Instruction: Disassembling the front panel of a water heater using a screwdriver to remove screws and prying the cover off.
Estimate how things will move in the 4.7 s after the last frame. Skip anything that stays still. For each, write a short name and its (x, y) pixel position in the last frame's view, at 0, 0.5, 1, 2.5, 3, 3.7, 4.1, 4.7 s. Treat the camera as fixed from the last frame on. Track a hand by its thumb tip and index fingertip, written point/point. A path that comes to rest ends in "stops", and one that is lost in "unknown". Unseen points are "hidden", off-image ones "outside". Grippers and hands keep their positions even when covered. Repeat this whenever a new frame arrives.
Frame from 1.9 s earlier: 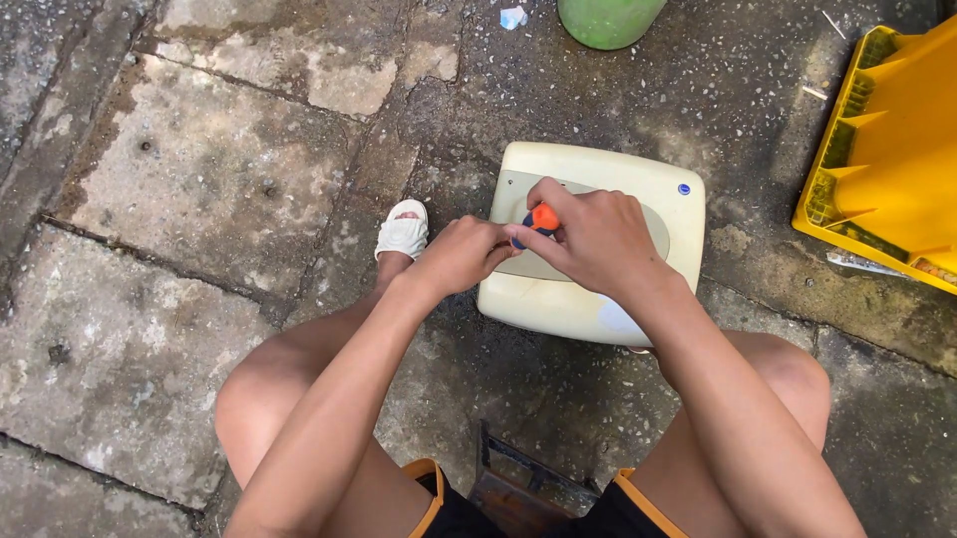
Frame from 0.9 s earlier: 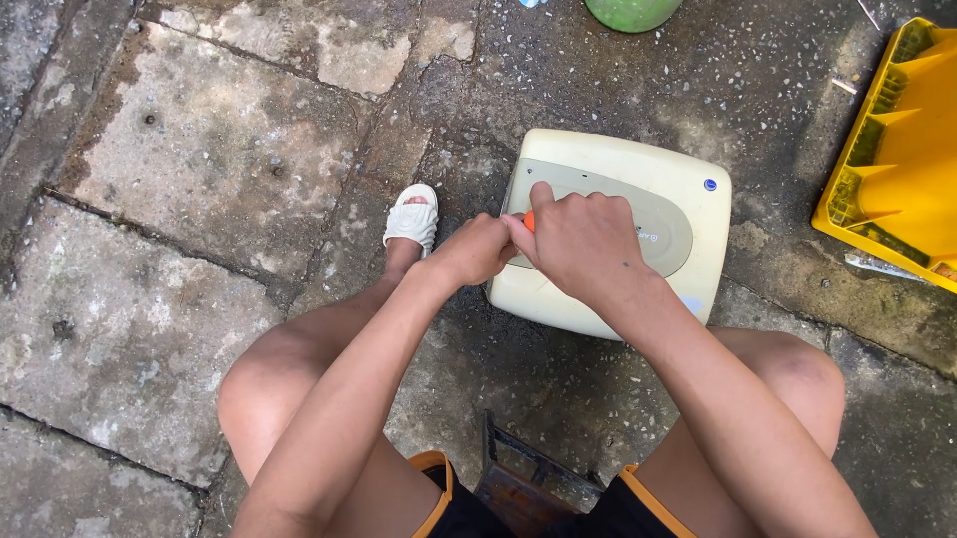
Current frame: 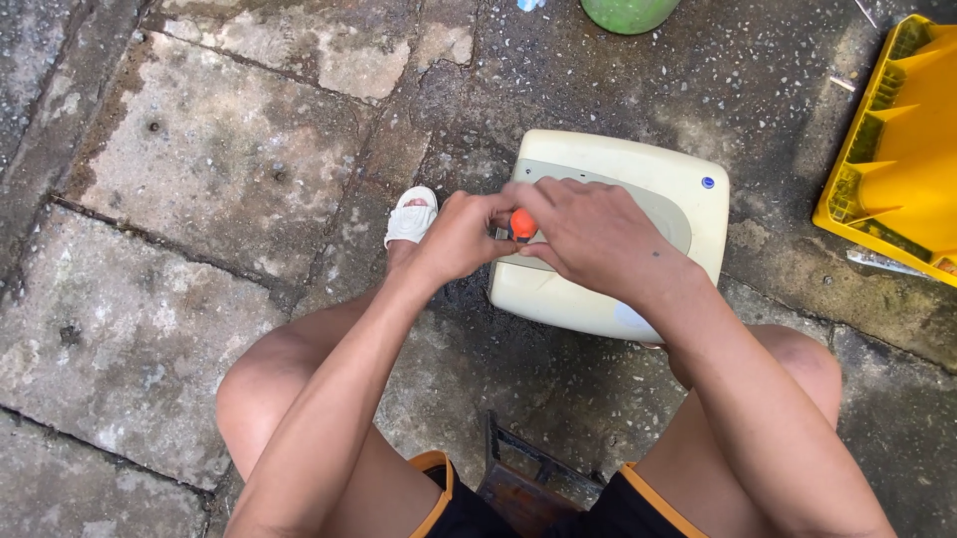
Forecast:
left hand: (523, 250)/(527, 221) (524, 257)/(541, 203) (530, 245)/(525, 223) (523, 241)/(511, 229) (515, 257)/(517, 241) (525, 244)/(514, 225) (528, 256)/(516, 225) (540, 247)/(524, 218)
right hand: (521, 249)/(520, 209) (523, 240)/(525, 230) (524, 220)/(551, 211) (519, 228)/(549, 216) (520, 257)/(537, 226) (531, 240)/(550, 194) (520, 228)/(550, 221) (520, 232)/(528, 212)

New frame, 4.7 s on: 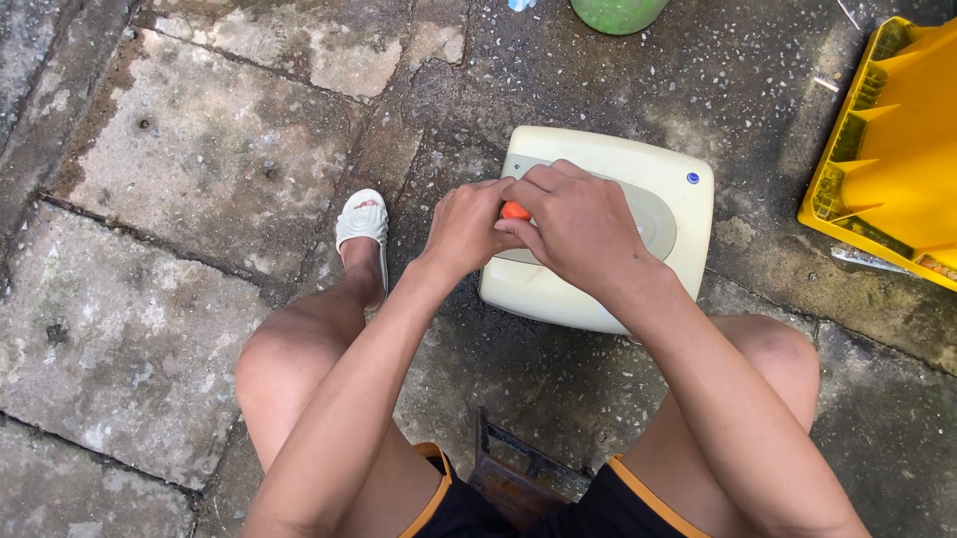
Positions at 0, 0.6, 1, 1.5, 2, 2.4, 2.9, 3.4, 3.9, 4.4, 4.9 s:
right hand: (507, 223)/(515, 203) (509, 223)/(515, 195) (527, 227)/(500, 208) (514, 225)/(498, 214) (512, 226)/(513, 199) (516, 227)/(496, 209) (516, 227)/(503, 204) (511, 230)/(504, 200) (514, 227)/(505, 196) stops

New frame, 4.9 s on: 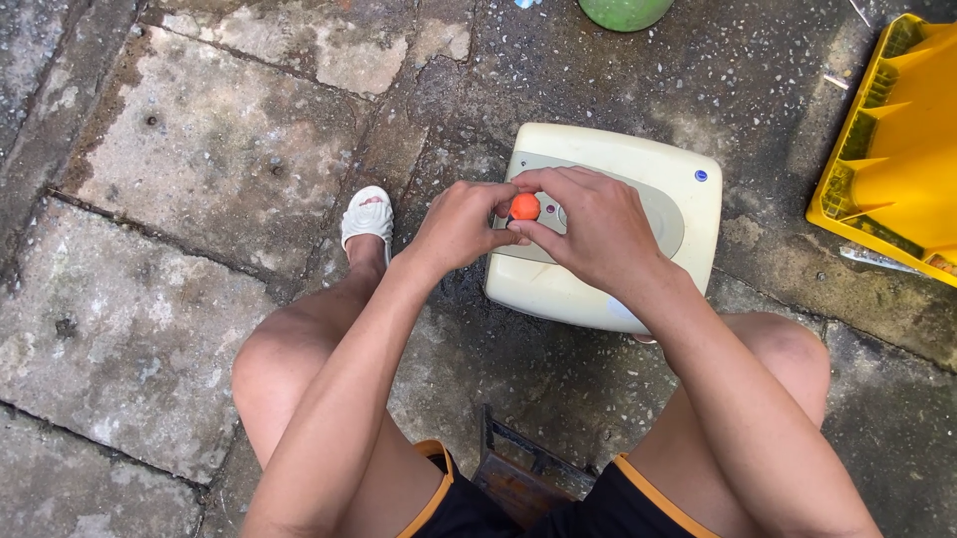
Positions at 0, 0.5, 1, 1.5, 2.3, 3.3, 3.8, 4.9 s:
right hand: (523, 227)/(515, 187) (522, 224)/(515, 188) (519, 229)/(508, 190) (522, 224)/(505, 189) (527, 225)/(505, 194) (513, 239)/(496, 204) (520, 220)/(515, 195) (538, 217)/(503, 194)

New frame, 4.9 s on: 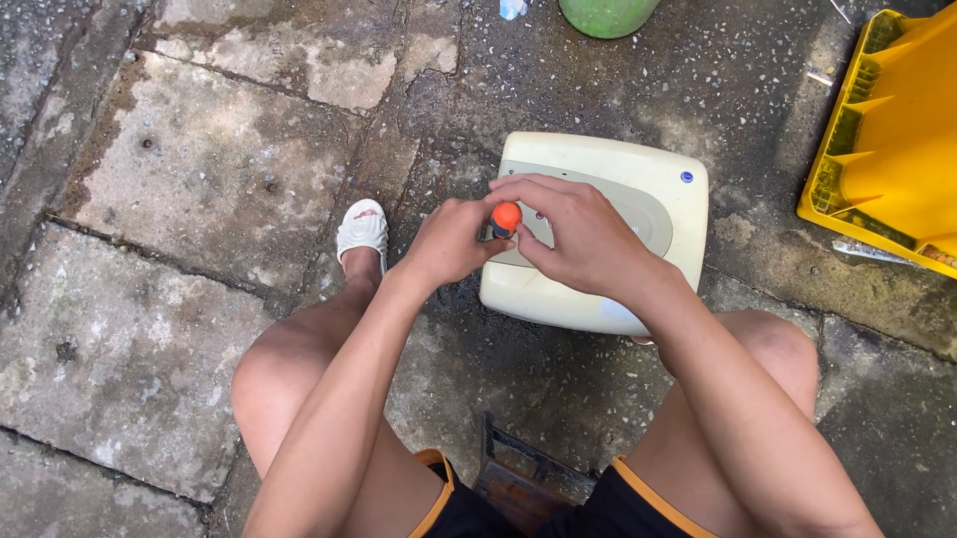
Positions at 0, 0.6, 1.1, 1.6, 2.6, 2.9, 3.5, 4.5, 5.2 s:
orange and blue screwdriver: (504, 223) (506, 222) (504, 207) (422, 138) (480, 132) (490, 130) (519, 130) (518, 122) (520, 122)
small metal screw: hidden hidden hidden (540, 205) (616, 230) (601, 227) stops
left hand: (505, 247)/(503, 222) (512, 249)/(503, 223) (507, 232)/(500, 215) (432, 136)/(438, 141) (491, 141)/(480, 134) (499, 138)/(489, 131) (516, 153)/(517, 137) (520, 146)/(519, 127) (530, 153)/(523, 103)
right hand: (522, 225)/(487, 204) (514, 232)/(484, 209) (517, 221)/(501, 166) (558, 216)/(545, 196) (633, 235)/(629, 228) (646, 234)/(642, 223) (552, 128)/(547, 89) (523, 120)/(499, 90) (525, 113)/(510, 88)

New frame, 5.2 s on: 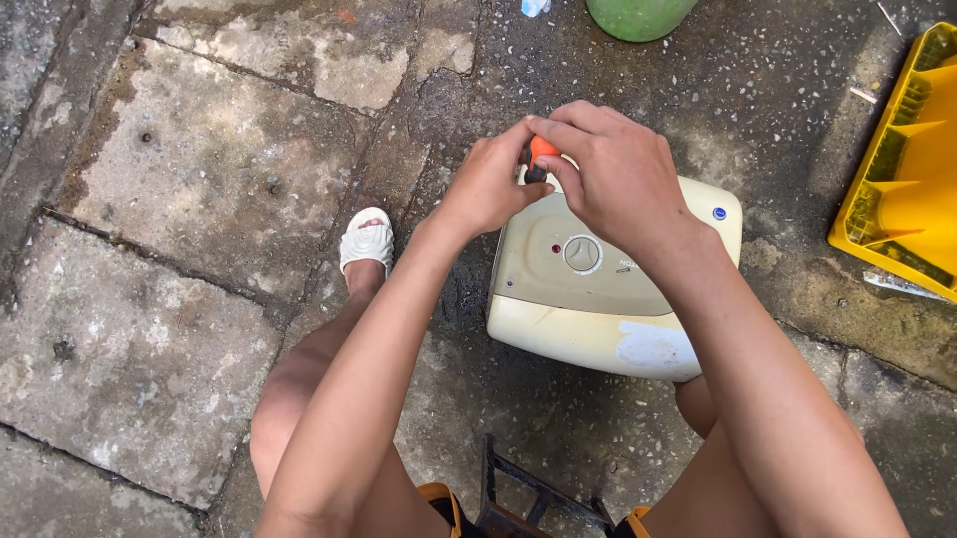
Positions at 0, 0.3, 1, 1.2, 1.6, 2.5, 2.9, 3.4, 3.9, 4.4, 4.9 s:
left hand: (549, 189)/(544, 135) (532, 176)/(533, 145) (540, 178)/(548, 123) (553, 174)/(525, 147) (537, 178)/(534, 145) (559, 188)/(548, 122) (552, 172)/(544, 153) (543, 182)/(536, 162) (541, 186)/(537, 166) (554, 193)/(545, 155) (549, 173)/(536, 155)
right hand: (547, 155)/(531, 125) (515, 182)/(522, 139) (519, 163)/(527, 134) (531, 150)/(524, 138) (538, 159)/(524, 115) (532, 153)/(519, 130) (540, 143)/(540, 135) (536, 161)/(521, 109) (542, 161)/(515, 124) (546, 153)/(534, 132) (533, 150)/(517, 138)

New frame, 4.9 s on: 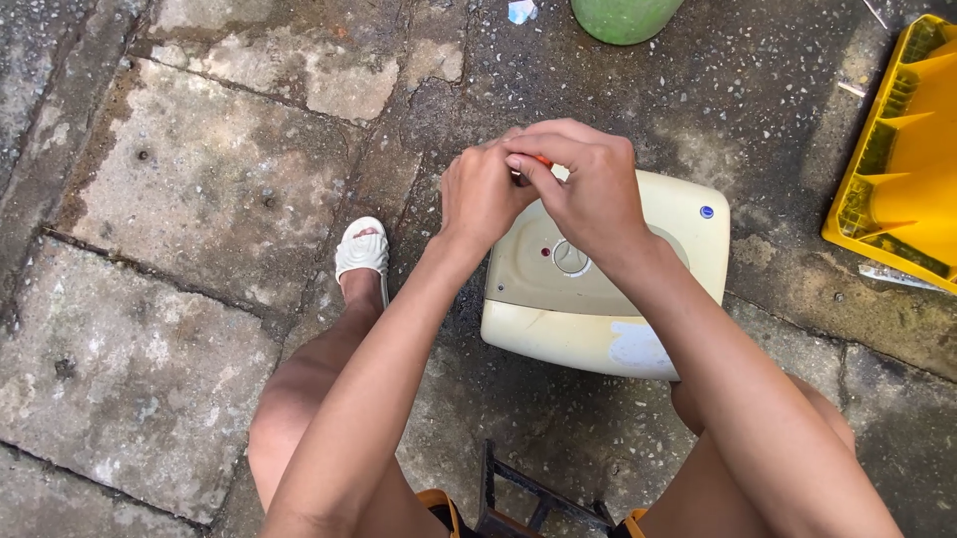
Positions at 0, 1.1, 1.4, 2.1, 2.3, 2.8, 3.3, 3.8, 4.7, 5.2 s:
left hand: (533, 178)/(520, 161) (531, 184)/(516, 172) (532, 187)/(526, 173) (536, 176)/(517, 162) (537, 186)/(532, 166) (520, 184)/(526, 161) (521, 182)/(520, 166) (514, 182)/(530, 137) (526, 189)/(516, 156) (532, 184)/(516, 152)
right hand: (513, 157)/(496, 146) (515, 160)/(505, 148) (529, 163)/(500, 122) (516, 161)/(519, 145) (534, 157)/(510, 136) (531, 162)/(511, 131) (521, 174)/(508, 134) (510, 178)/(519, 132) (520, 181)/(516, 137) (515, 175)/(513, 142)

